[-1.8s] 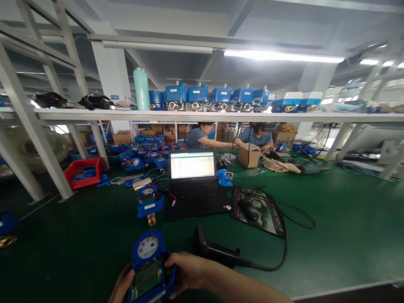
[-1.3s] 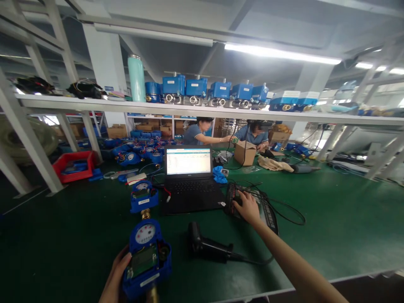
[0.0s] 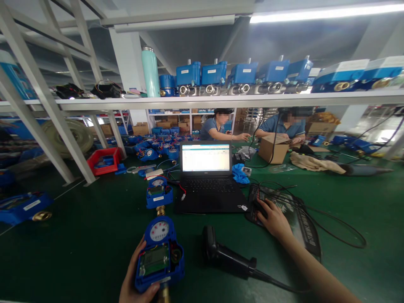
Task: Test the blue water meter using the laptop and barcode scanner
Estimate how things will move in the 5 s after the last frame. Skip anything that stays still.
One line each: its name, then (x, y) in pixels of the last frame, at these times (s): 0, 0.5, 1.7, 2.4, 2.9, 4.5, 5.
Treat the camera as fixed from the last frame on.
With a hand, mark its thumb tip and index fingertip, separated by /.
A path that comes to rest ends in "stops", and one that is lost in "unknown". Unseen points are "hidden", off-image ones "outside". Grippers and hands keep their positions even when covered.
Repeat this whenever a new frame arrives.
black handheld barcode scanner: (225, 254) (225, 254) (220, 254) outside (227, 257) (235, 269) (235, 269)
black computer mouse: (263, 207) (265, 208) (267, 215) (267, 215) (267, 215) (266, 210) (266, 209)
left hand: (157, 267)/(143, 243) (158, 268)/(142, 244) (159, 277)/(146, 244) (163, 282)/(147, 243) (162, 279)/(145, 243) unknown
right hand: (259, 210)/(258, 200) (263, 210)/(263, 201) (228, 263)/(222, 237) outside (234, 264)/(231, 243) (263, 212)/(264, 202) (263, 212)/(264, 202)

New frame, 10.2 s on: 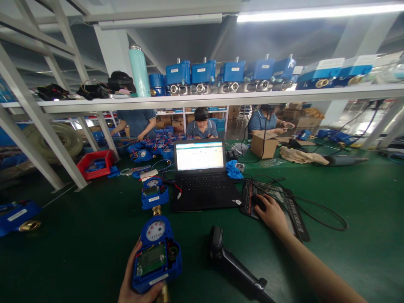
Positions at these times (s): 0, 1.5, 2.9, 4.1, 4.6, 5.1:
black handheld barcode scanner: (232, 261) (232, 261) (232, 261) (224, 254) (222, 261) (219, 269)
left hand: (160, 269)/(140, 245) (161, 270)/(139, 244) (160, 271)/(140, 245) (160, 275)/(142, 245) (163, 282)/(144, 244) (161, 281)/(142, 245)
right hand: (257, 204)/(257, 196) (257, 204)/(257, 196) (256, 203)/(256, 195) (230, 274)/(224, 246) unknown

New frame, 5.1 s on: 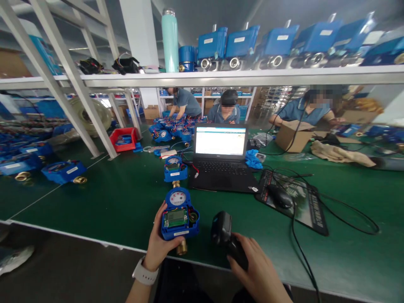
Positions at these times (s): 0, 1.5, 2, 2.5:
right hand: (233, 257)/(230, 239) (275, 192)/(278, 185) (275, 192)/(278, 185) (271, 193)/(273, 185)

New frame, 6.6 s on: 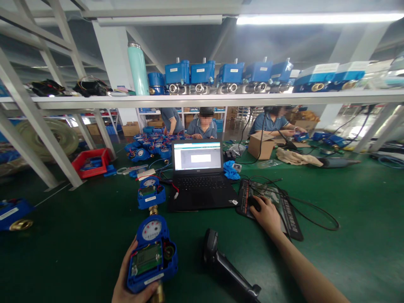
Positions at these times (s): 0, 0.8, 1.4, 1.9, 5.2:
blue water meter with open lid: (151, 257) (152, 256) (152, 257) (152, 260) (125, 202)
left hand: (155, 269)/(134, 244) (155, 272)/(135, 244) (134, 271)/(135, 245) (135, 261)/(137, 244) (114, 199)/(116, 202)

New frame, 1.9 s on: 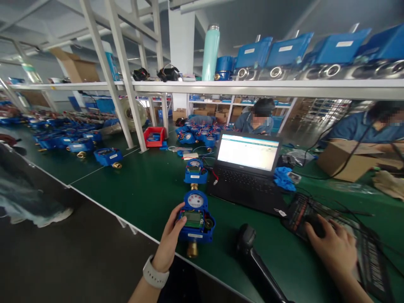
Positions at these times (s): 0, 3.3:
blue water meter with open lid: (196, 221) (174, 171)
left hand: (183, 215)/(182, 205) (167, 167)/(167, 170)

